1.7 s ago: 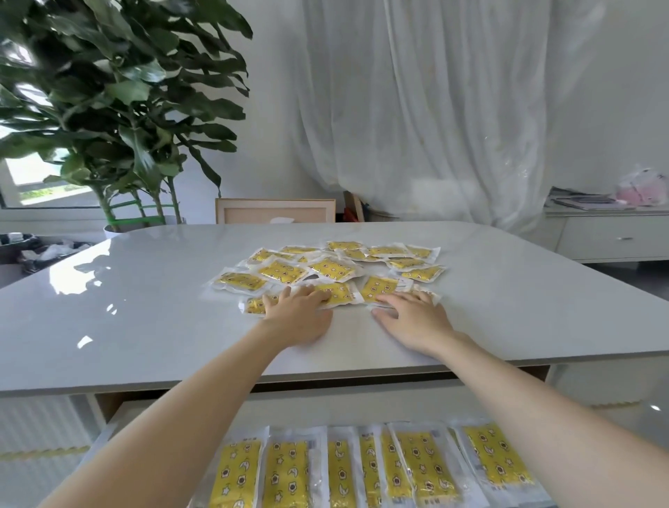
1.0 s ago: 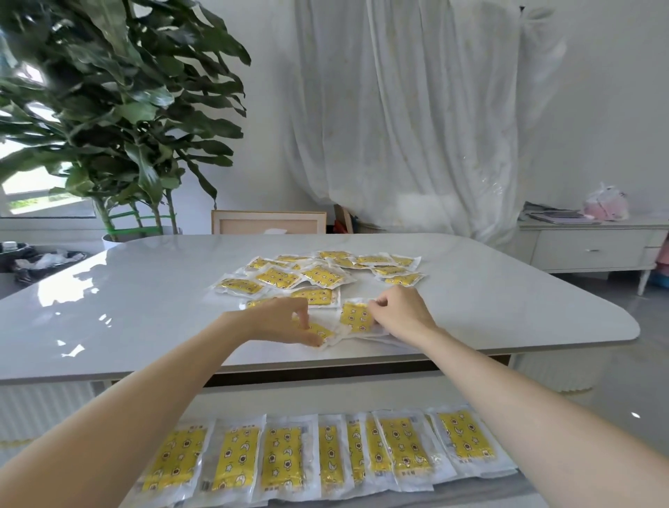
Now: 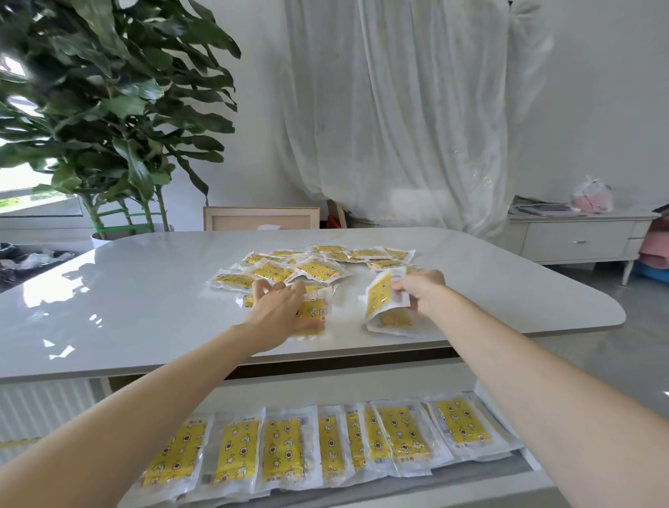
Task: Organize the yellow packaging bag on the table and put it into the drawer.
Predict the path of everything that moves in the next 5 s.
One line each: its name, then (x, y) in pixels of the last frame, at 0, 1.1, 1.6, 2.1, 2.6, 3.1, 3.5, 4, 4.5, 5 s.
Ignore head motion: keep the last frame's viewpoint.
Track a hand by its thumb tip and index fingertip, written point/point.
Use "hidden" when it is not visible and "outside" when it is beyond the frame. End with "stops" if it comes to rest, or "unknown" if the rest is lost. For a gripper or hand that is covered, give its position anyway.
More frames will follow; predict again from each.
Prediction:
yellow packet with clear edges: (308, 311) (316, 341) (303, 444) (334, 442) (350, 438) (352, 456) (352, 456) (352, 456) hidden hidden
yellow packet with clear edges: (382, 294) (382, 306) (397, 358) (397, 405) (425, 403) (400, 397) (385, 397) (430, 402) (429, 417) (442, 420)
yellow packet with clear edges: (395, 318) (390, 324) (413, 394) (406, 436) (416, 434) (389, 422) (364, 417) (343, 417) (368, 425) (370, 431)
left hand: (329, 317)/(299, 299) (323, 322)/(310, 323) (305, 409)/(311, 396) (323, 425)/(310, 417) (328, 422)/(297, 393) (359, 378)/(361, 394) (349, 399)/(343, 392) (327, 411)/(326, 403) (354, 419)/(349, 413) (354, 417)/(333, 390)
right hand: (389, 295)/(393, 285) (372, 313)/(397, 306) (404, 364)/(400, 368) (398, 407)/(401, 414) (426, 405)/(428, 412) (404, 403)/(395, 402) (389, 402)/(380, 396) (438, 405)/(434, 400) (458, 420)/(461, 416) (484, 419)/(478, 393)

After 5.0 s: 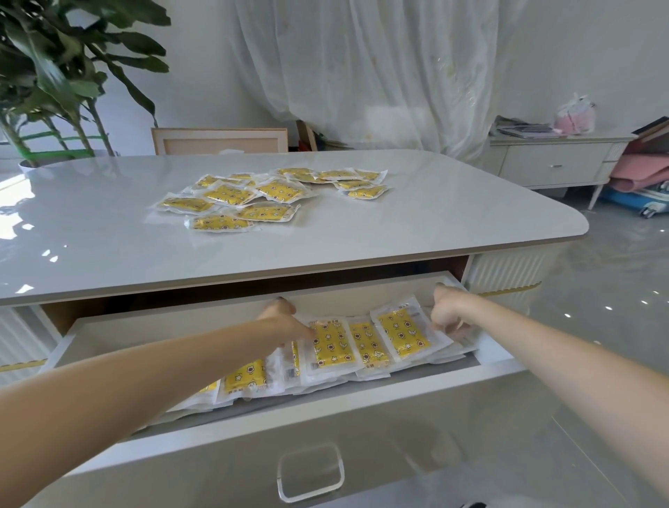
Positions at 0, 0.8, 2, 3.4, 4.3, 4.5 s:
yellow packet with clear edges: (218, 223) (218, 223) (210, 219) (220, 240) (209, 231) (220, 224)
yellow packet with clear edges: (264, 213) (264, 213) (264, 213) (271, 227) (321, 205) (324, 215)
yellow packet with clear edges: (281, 191) (281, 191) (279, 189) (309, 213) hidden hidden
left hand: (316, 332)/(296, 310) (329, 384)/(346, 329) (249, 219)/(248, 205) (226, 241)/(212, 212) (218, 227)/(206, 216) (224, 216)/(217, 213)
right hand: (441, 328)/(439, 305) (421, 367)/(379, 324) (290, 204)/(286, 192) (275, 201)/(288, 204) (316, 192)/(331, 203) (317, 202)/(342, 204)

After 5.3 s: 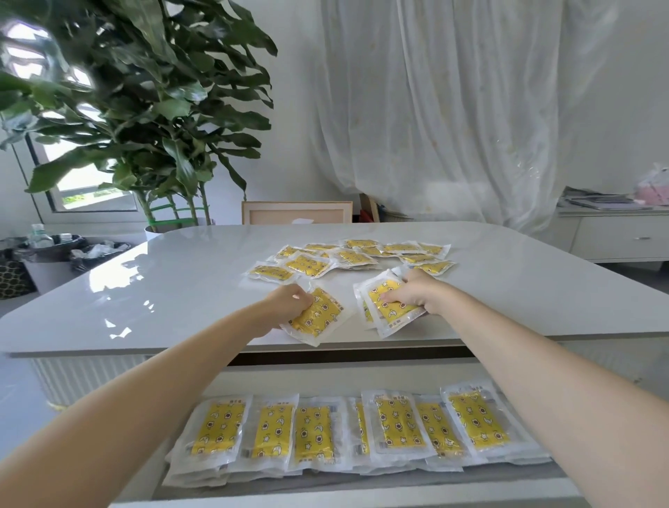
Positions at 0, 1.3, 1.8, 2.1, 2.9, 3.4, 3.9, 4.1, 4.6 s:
yellow packet with clear edges: (315, 312) (322, 415) (324, 425) stops
yellow packet with clear edges: (392, 301) (414, 403) (440, 402) (470, 406) (502, 408) (501, 419) (530, 428) stops
yellow packet with clear edges: (374, 306) (383, 409) (403, 404) (434, 406) (443, 424) (434, 419) stops
left hand: (312, 291)/(310, 301) (307, 410)/(301, 406) (333, 403)/(335, 379) (388, 402)/(396, 383) (454, 442)/(454, 423) (451, 466)/(461, 434) (443, 421)/(451, 404) (427, 377)/(433, 372) (362, 298)/(365, 287)
right hand: (374, 302)/(390, 291) (398, 404)/(405, 404) (422, 401)/(426, 404) (451, 401)/(456, 405) (510, 383)/(514, 390) (513, 461)/(472, 407) (487, 423)/(466, 398) (466, 371)/(457, 367) (450, 281)/(441, 273)

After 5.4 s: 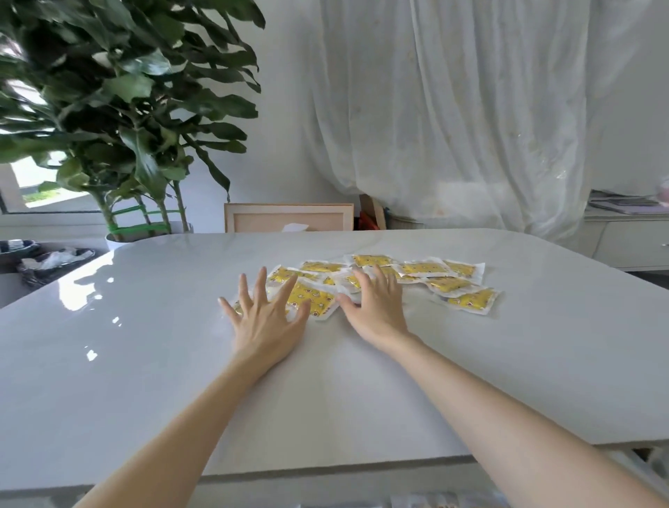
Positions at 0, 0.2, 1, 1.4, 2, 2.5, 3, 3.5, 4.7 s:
yellow packet with clear edges: (247, 307) (245, 301) (240, 340) (254, 371) (269, 388) (275, 386) (298, 315) (287, 325) (292, 338)
yellow packet with clear edges: (310, 300) (308, 298) (310, 342) (333, 372) (322, 365) (352, 363) (342, 302) (310, 320) (313, 330)
yellow packet with clear edges: (361, 281) (360, 287) (354, 315) (379, 338) (428, 384) (428, 384) (428, 384) (428, 384) (382, 414)
yellow packet with clear edges: (376, 277) (367, 281) (410, 313) (410, 313) (410, 313) (410, 313) (406, 316) (402, 319) (397, 351)
left hand: (307, 298)/(297, 272) (303, 293)/(292, 269) (308, 338)/(302, 315) (319, 368)/(321, 331) (304, 401)/(277, 358) (307, 382)/(278, 342) (306, 302)/(314, 299) (311, 320)/(295, 310) (319, 327)/(300, 319)
right hand: (341, 292)/(352, 269) (326, 283)/(336, 267) (334, 334)/(327, 324) (360, 363)/(346, 357) (322, 390)/(340, 327) (332, 369)/(356, 347) (351, 298)/(359, 294) (404, 331)/(401, 323) (381, 379)/(425, 343)

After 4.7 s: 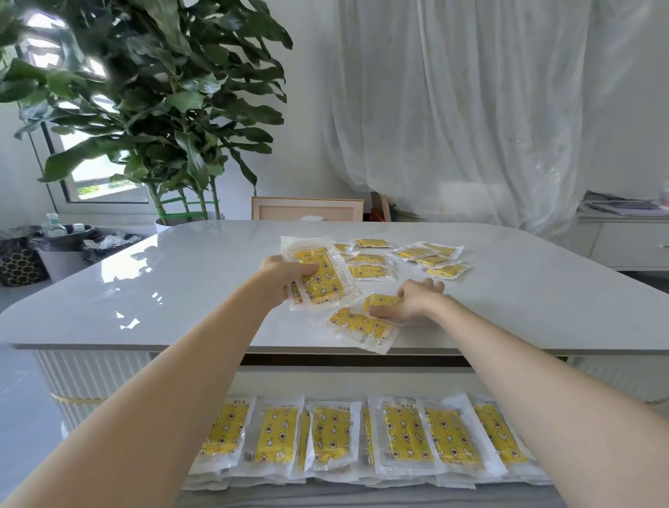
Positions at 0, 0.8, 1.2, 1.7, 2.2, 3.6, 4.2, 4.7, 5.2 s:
yellow packet with clear edges: (304, 280) (281, 280) (277, 289) (246, 334) (218, 441) (328, 418) (267, 407) (208, 422) (216, 416)
yellow packet with clear edges: (319, 274) (294, 274) (292, 283) (269, 322) (248, 429) (348, 409) (286, 396) (233, 410) (246, 403)
yellow packet with clear edges: (361, 325) (369, 331) (362, 336) (330, 349) (324, 449) (286, 450) (286, 450) (283, 452) (288, 448)
yellow packet with clear edges: (384, 305) (365, 314) (360, 320) (349, 312) (358, 398) (443, 415) (406, 434) (410, 436) (414, 437)
left hand: (322, 270)/(310, 268) (297, 268)/(277, 270) (292, 278)/(273, 277) (262, 317)/(265, 320) (248, 420)/(251, 416) (357, 408)/(339, 393) (288, 394)/(285, 394) (238, 398)/(225, 388) (252, 398)/(238, 397)
right hand: (364, 310)/(403, 295) (351, 314)/(369, 314) (342, 319)/(358, 312) (332, 313)/(342, 308) (342, 400)/(350, 398) (444, 409)/(455, 402) (375, 427)/(365, 410) (279, 486)/(260, 431) (256, 433)/(281, 405)

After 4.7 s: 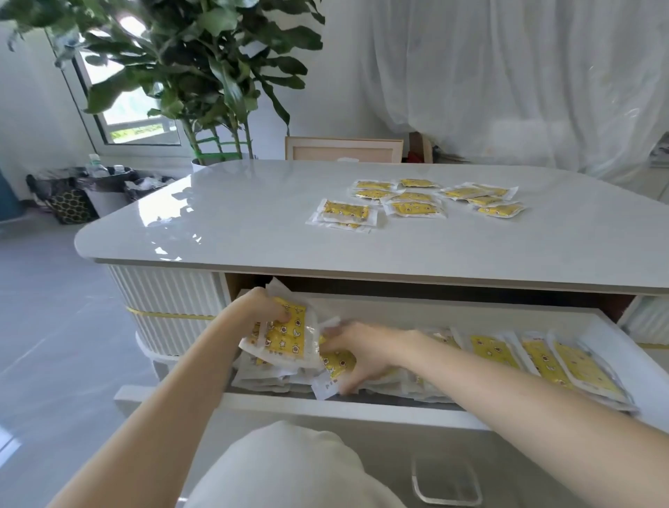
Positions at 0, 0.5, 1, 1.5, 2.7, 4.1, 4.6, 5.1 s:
yellow packet with clear edges: (268, 335) (276, 330) (284, 330) (265, 348) (260, 347) hidden hidden hidden
yellow packet with clear edges: (286, 330) (301, 323) (352, 326) (364, 327) (403, 355) stops
yellow packet with clear edges: (337, 364) (341, 361) (341, 361) (341, 361) (341, 357) (331, 351) stops
yellow packet with clear edges: (346, 211) (346, 211) (346, 211) (346, 211) (346, 211) (346, 211) (352, 207) (369, 218)
left hand: (291, 318)/(278, 311) (306, 318)/(291, 318) (287, 326)/(288, 324) (261, 320)/(258, 295) (351, 398)/(379, 330) (381, 229)/(368, 202) (375, 215)/(367, 205) (379, 210)/(392, 219)
right hand: (334, 392)/(312, 348) (314, 345)/(331, 328) (363, 322)/(365, 320) (375, 322)/(383, 314) (407, 396)/(396, 349) (434, 238)/(429, 217) (388, 204)/(403, 186) (403, 207)/(400, 205)

